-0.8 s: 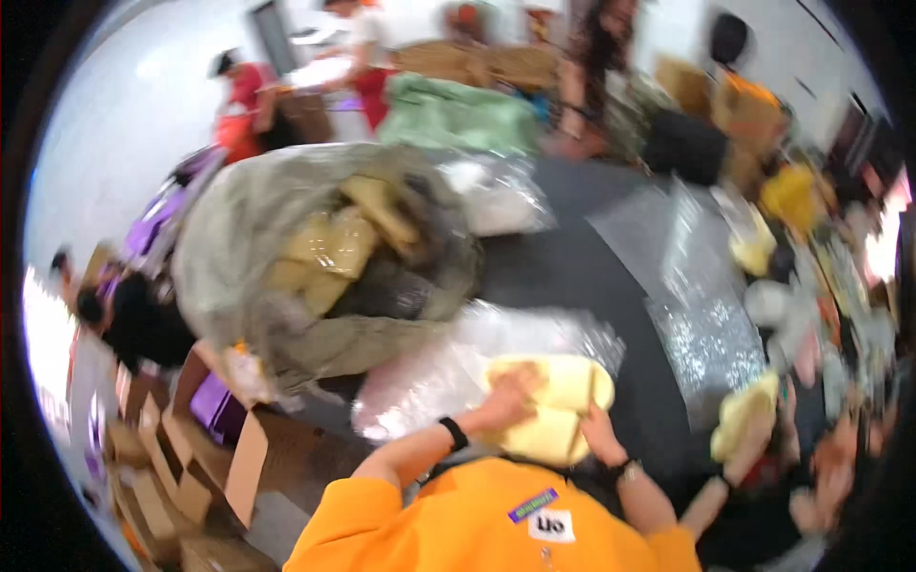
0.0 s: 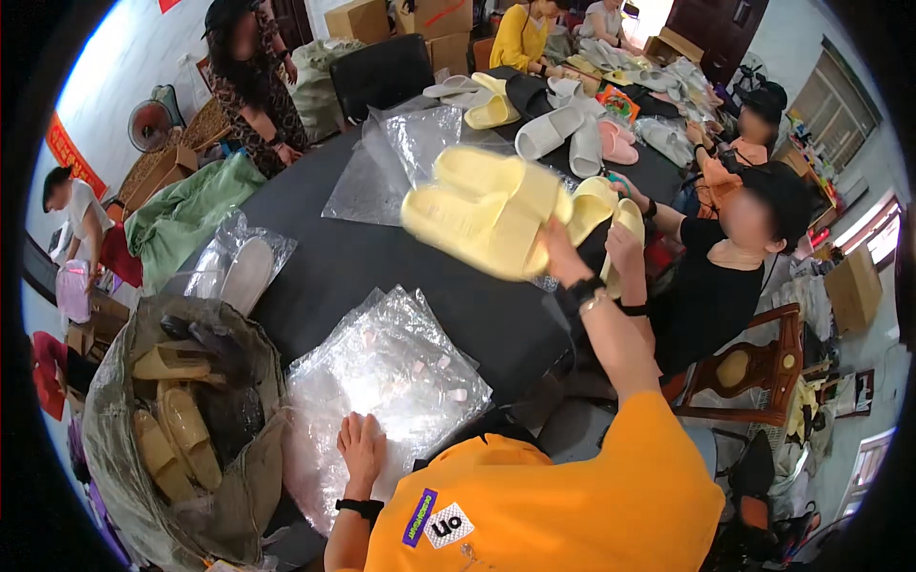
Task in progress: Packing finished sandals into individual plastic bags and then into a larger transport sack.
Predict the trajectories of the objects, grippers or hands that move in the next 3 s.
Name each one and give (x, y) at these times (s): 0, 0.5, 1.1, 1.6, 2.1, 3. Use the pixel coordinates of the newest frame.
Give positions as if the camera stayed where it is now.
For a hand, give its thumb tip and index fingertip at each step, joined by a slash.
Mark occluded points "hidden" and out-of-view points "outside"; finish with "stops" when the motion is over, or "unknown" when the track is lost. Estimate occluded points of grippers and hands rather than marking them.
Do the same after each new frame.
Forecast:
pair of pale yellow sandals: (484, 210) (516, 176) stops
pair of pale yellow sandals: (176, 442) (176, 442) (176, 425) (179, 420) (174, 417) (398, 397)
left hand: (383, 438)/(369, 418) (382, 432)/(371, 417) (189, 437)/(174, 456) (183, 421)/(175, 451) (164, 440)/(161, 436) (351, 429)/(325, 427)
right hand: (533, 226)/(532, 210) (432, 365)/(421, 346) (449, 407)/(427, 385) (452, 407)/(432, 386) (449, 408)/(429, 387) (438, 360)/(436, 345)

